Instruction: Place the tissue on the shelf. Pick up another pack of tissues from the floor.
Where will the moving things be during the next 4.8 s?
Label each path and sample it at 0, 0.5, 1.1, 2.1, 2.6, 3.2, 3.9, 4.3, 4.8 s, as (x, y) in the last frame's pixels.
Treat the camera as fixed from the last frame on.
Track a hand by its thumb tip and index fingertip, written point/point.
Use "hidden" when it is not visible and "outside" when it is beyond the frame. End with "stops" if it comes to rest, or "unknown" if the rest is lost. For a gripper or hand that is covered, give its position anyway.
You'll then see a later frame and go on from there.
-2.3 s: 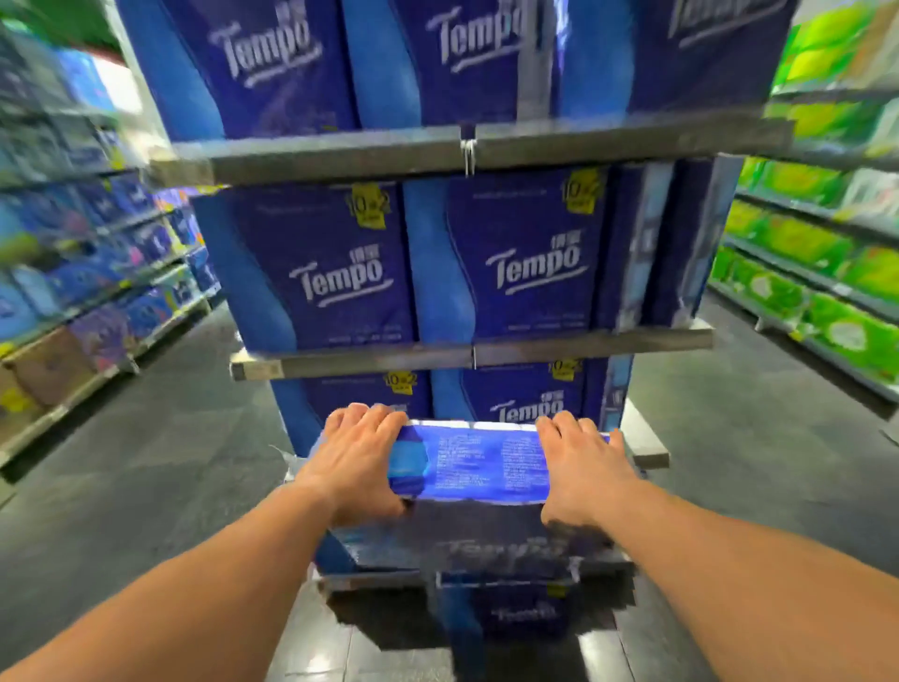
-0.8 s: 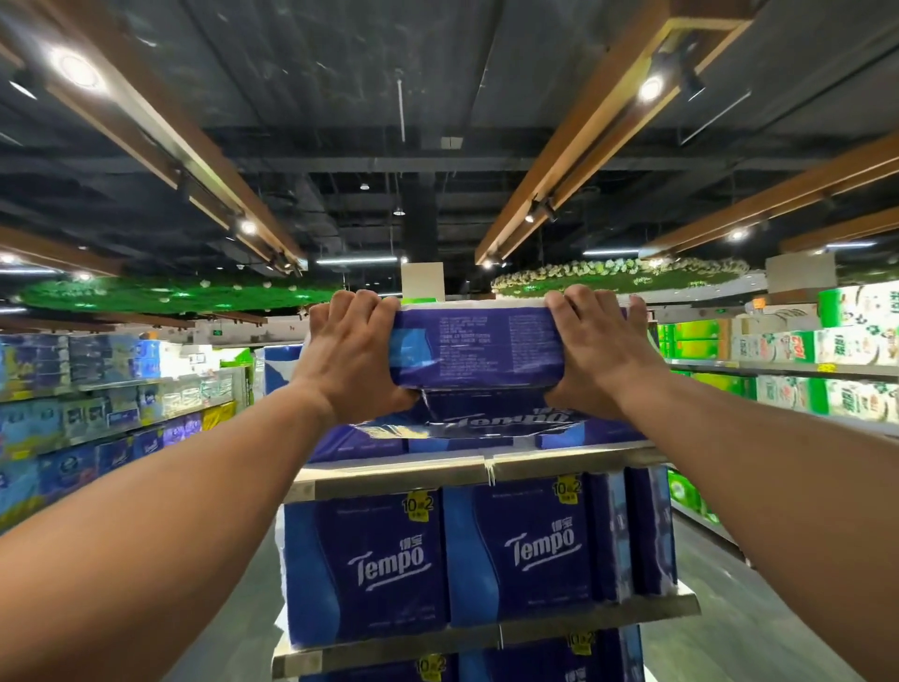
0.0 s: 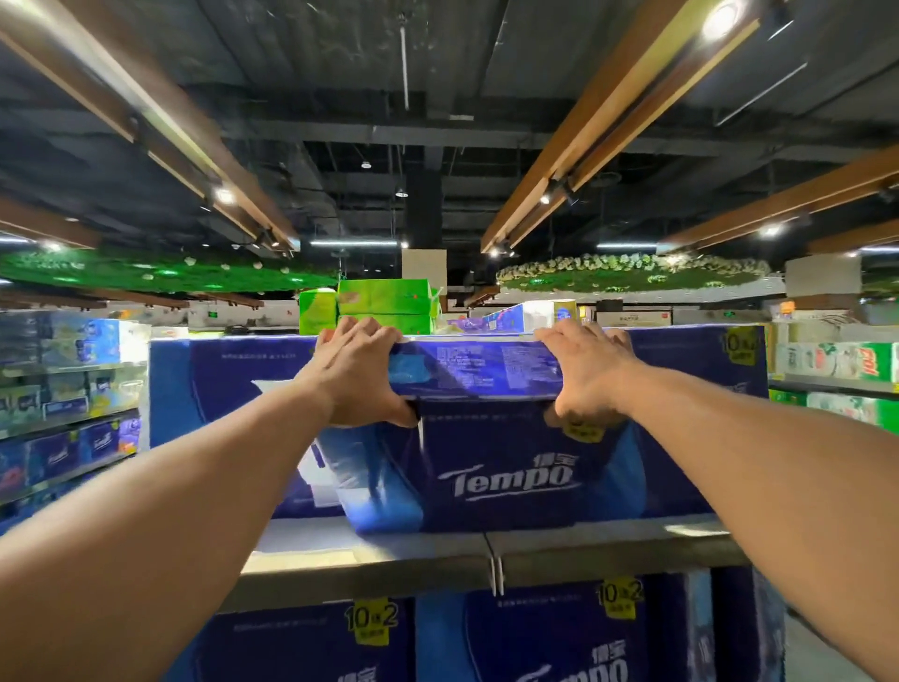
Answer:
blue Tempo tissue pack: (471, 439) (460, 431) (461, 438) (475, 459) stops
left hand: (424, 421)/(400, 349) (430, 392)/(410, 342) (429, 388)/(402, 340) outside unknown
right hand: (545, 419)/(538, 326) (496, 385)/(512, 330) (493, 382)/(509, 324) outside unknown

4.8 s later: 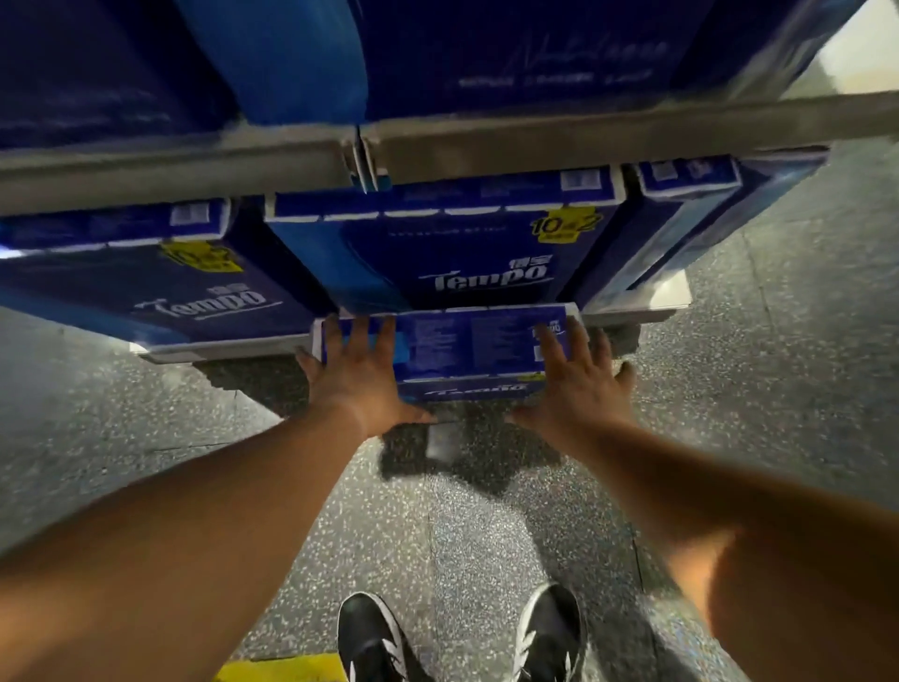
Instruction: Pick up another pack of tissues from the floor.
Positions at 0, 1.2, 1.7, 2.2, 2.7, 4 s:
blue Tempo tissue pack: (449, 353) (408, 344) hidden hidden hidden hidden
left hand: (432, 410)/(384, 308) (312, 411)/(281, 260) unknown
right hand: (501, 407)/(545, 309) (483, 416)/(499, 250) unknown

